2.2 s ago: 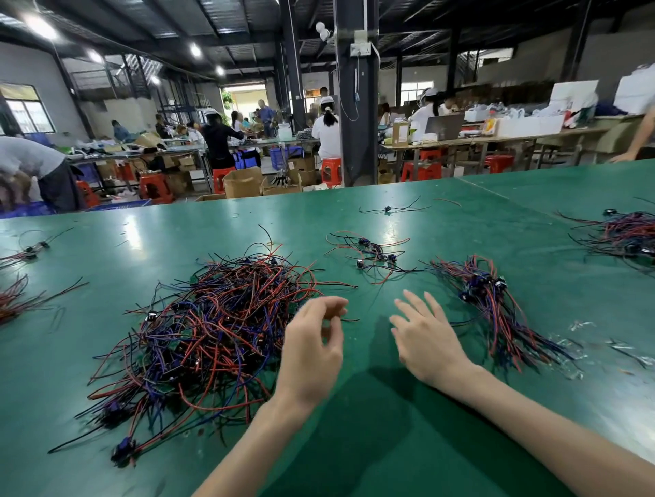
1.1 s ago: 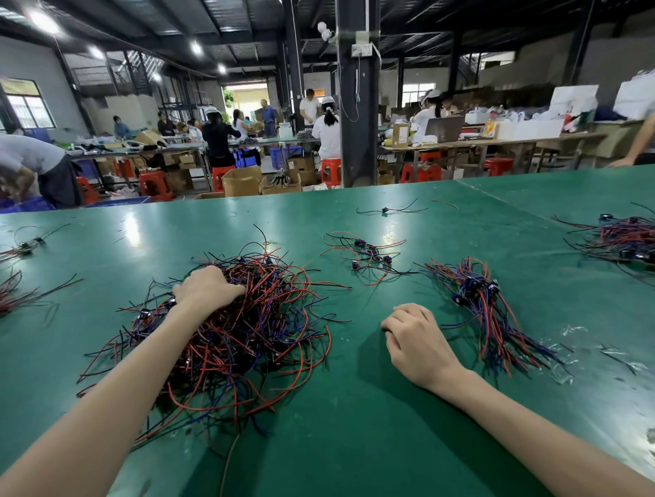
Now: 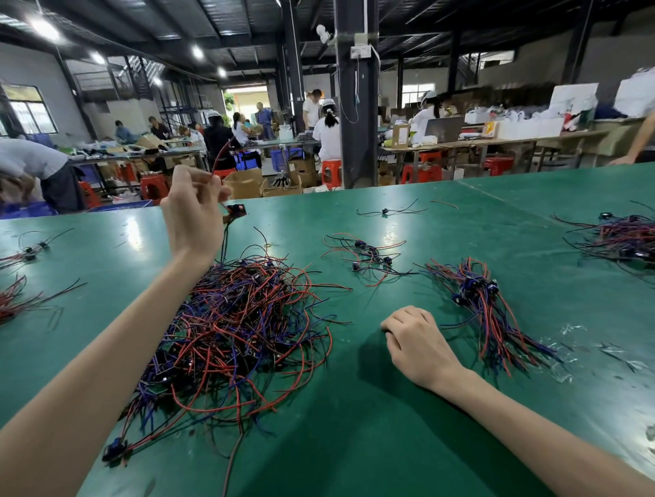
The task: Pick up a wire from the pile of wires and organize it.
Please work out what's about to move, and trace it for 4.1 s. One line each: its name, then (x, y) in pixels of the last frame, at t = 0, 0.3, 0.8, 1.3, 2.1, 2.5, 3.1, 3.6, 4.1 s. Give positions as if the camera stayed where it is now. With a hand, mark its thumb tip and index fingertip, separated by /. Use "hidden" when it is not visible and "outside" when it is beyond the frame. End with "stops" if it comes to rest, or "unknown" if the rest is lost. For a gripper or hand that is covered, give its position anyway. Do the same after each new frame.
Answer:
small circuit board with red and black wires: (234, 212) (320, 259) (366, 322) (394, 309) (403, 275) (374, 254) hidden hidden hidden
left hand: (212, 174)/(212, 178) (300, 223)/(303, 224) (359, 286)/(358, 288) (341, 280)/(347, 281) (365, 326)/(363, 314) (370, 336)/(368, 318) (362, 343)/(372, 333) (358, 346)/(361, 352) (354, 348)/(366, 349)
right hand: (386, 328)/(377, 326) (380, 321)/(372, 319) (375, 329)/(366, 315) (372, 323)/(375, 310) (389, 280)/(394, 271) (360, 267)/(378, 248) (317, 265)/(306, 265) (276, 284)/(251, 282) (254, 268)/(249, 256)

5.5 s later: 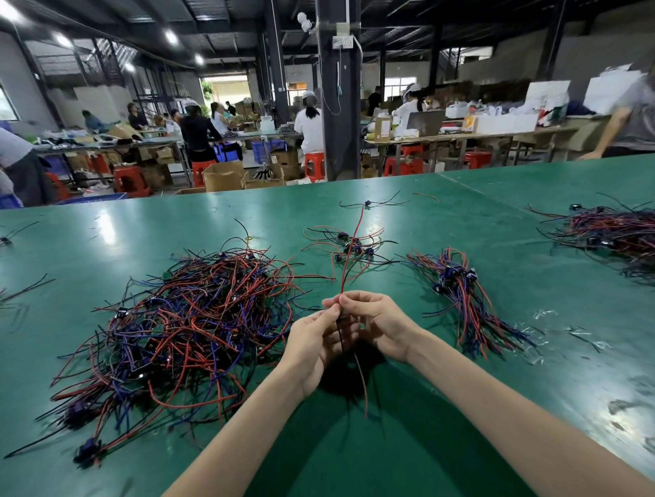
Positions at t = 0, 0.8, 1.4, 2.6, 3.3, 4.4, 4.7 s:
small module with red, black, blue and brown wires: (341, 316) (342, 325) (343, 333) (343, 329) (338, 337) (341, 343) (341, 344)
left hand: (341, 307)/(353, 307) (342, 313)/(340, 321) (348, 324)/(349, 335) (339, 323)/(352, 324) (345, 324)/(345, 334) (351, 329)/(352, 338) (350, 330)/(351, 339)
right hand: (337, 302)/(328, 305) (338, 307)/(340, 310) (341, 316)/(341, 315) (336, 309)/(339, 302) (339, 303)/(343, 299) (374, 277)/(381, 283) (373, 282)/(383, 281)

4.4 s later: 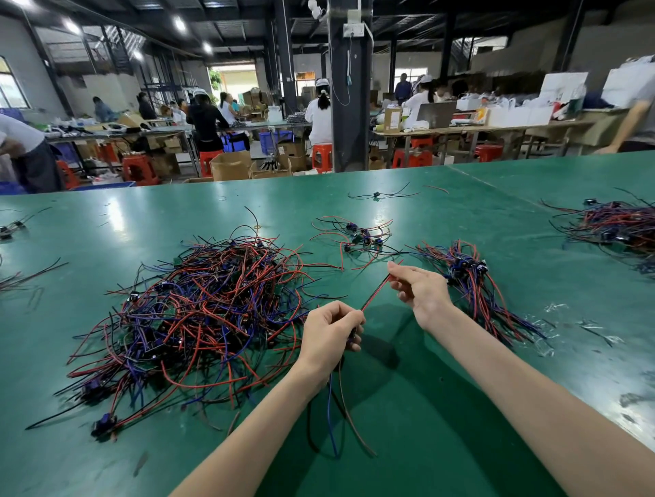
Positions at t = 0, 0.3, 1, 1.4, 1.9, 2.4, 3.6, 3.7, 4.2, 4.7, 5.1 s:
small module with red, black, blue and brown wires: (350, 330) (350, 331) (350, 330) (350, 330) (352, 333) (355, 333) (373, 348) (370, 345) (372, 346) (367, 340) (331, 307)
left hand: (360, 317)/(361, 325) (359, 318)/(360, 326) (360, 316)/(361, 325) (360, 316)/(359, 325) (363, 320)/(362, 330) (366, 317)/(366, 329) (389, 336)/(388, 347) (390, 333)/(385, 344) (393, 334)/(390, 345) (382, 325)/(385, 335) (336, 290)/(342, 294)
right hand: (384, 266)/(391, 272) (383, 271)/(393, 270) (392, 257)/(394, 265) (396, 261)/(389, 267) (389, 268)/(393, 277) (395, 267)/(400, 270) (384, 261)/(380, 272) (386, 262)/(383, 272) (386, 264)/(384, 274) (393, 258)/(389, 268) (345, 293)/(344, 310)

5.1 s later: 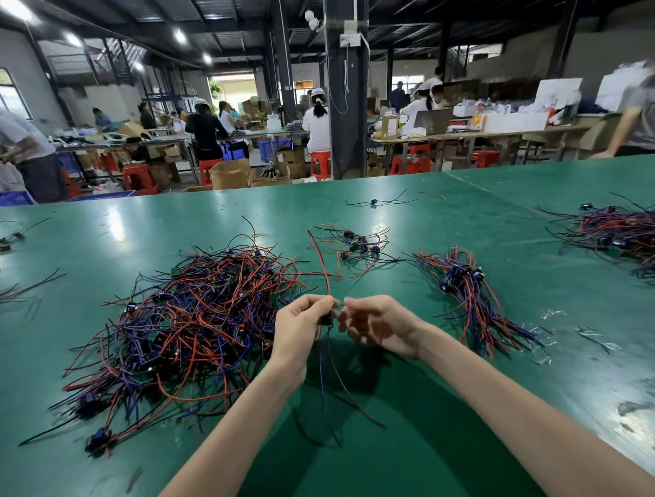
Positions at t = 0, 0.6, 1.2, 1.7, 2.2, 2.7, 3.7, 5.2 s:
small module with red, black, blue and brown wires: (326, 318) (332, 303) (329, 300) (327, 291) (319, 293) (302, 286) (268, 276) (263, 277)
left hand: (332, 300)/(337, 305) (335, 311)/(339, 295) (335, 310)/(333, 291) (338, 298)/(333, 282) (328, 298)/(323, 291) (312, 289)/(308, 282) (280, 277)/(275, 270) (276, 278)/(270, 272)
right hand: (341, 303)/(340, 320) (336, 323)/(327, 328) (332, 322)/(329, 335) (329, 317)/(321, 328) (333, 312)/(323, 323) (315, 329)/(312, 346) (328, 350)/(314, 353) (344, 331)/(330, 338)

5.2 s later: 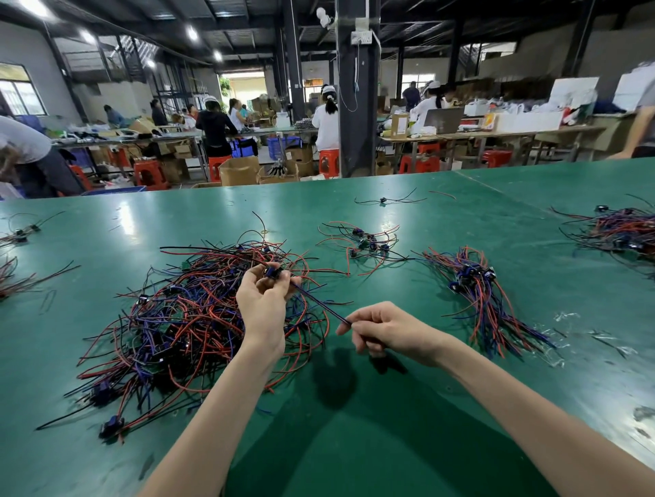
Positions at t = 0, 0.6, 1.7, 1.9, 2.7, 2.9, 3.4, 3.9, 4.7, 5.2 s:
small module with red, black, blue and brown wires: (273, 272) (280, 272) (275, 272) (270, 270) (275, 277) (271, 273) (284, 272) (273, 275) (331, 291) (362, 267)
left hand: (286, 272)/(281, 267) (292, 272)/(288, 267) (288, 271)/(282, 266) (283, 269)/(277, 264) (286, 277)/(282, 272) (285, 275)/(278, 269) (298, 275)/(292, 268) (288, 278)/(281, 272) (345, 300)/(338, 290) (357, 302)/(354, 292)
right hand: (353, 327)/(339, 333) (367, 316)/(351, 314) (364, 327)/(348, 328) (351, 334)/(337, 338) (346, 333)/(329, 313) (358, 342)/(342, 320) (371, 340)/(359, 323) (360, 341)/(352, 323) (351, 302)/(350, 318) (365, 288)/(369, 292)

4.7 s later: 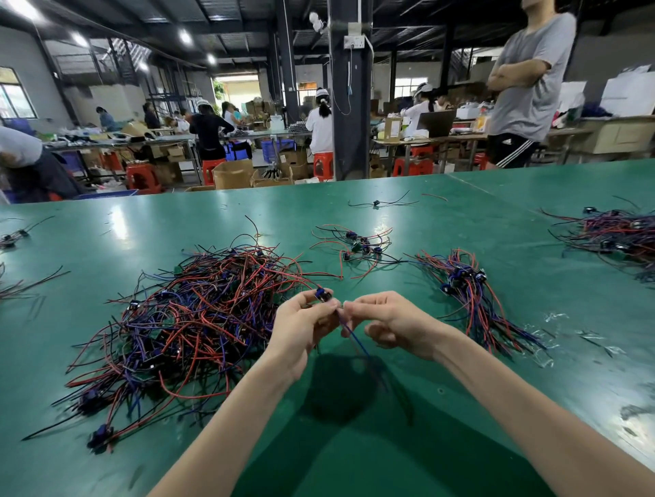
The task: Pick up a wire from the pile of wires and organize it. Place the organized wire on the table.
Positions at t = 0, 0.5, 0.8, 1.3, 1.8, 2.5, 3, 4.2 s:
small module with red, black, blue and brown wires: (323, 295) (354, 271) (450, 246) (462, 273) hidden hidden hidden hidden
small module with red, black and purple wires: hidden hidden hidden hidden hidden (245, 274) (331, 307) (354, 300)
left hand: (337, 304)/(331, 294) (349, 306)/(347, 296) (354, 317)/(362, 312) (351, 311)/(363, 309) (262, 254)/(265, 249) (254, 266)/(250, 262) (333, 312)/(337, 309) (331, 314)/(335, 302)
right hand: (343, 306)/(343, 322) (357, 292)/(362, 296) (445, 264)/(448, 269) (463, 281)/(465, 278) (386, 329)/(367, 320) (386, 327)/(371, 322) (346, 323)/(342, 313) (369, 309)/(363, 291)

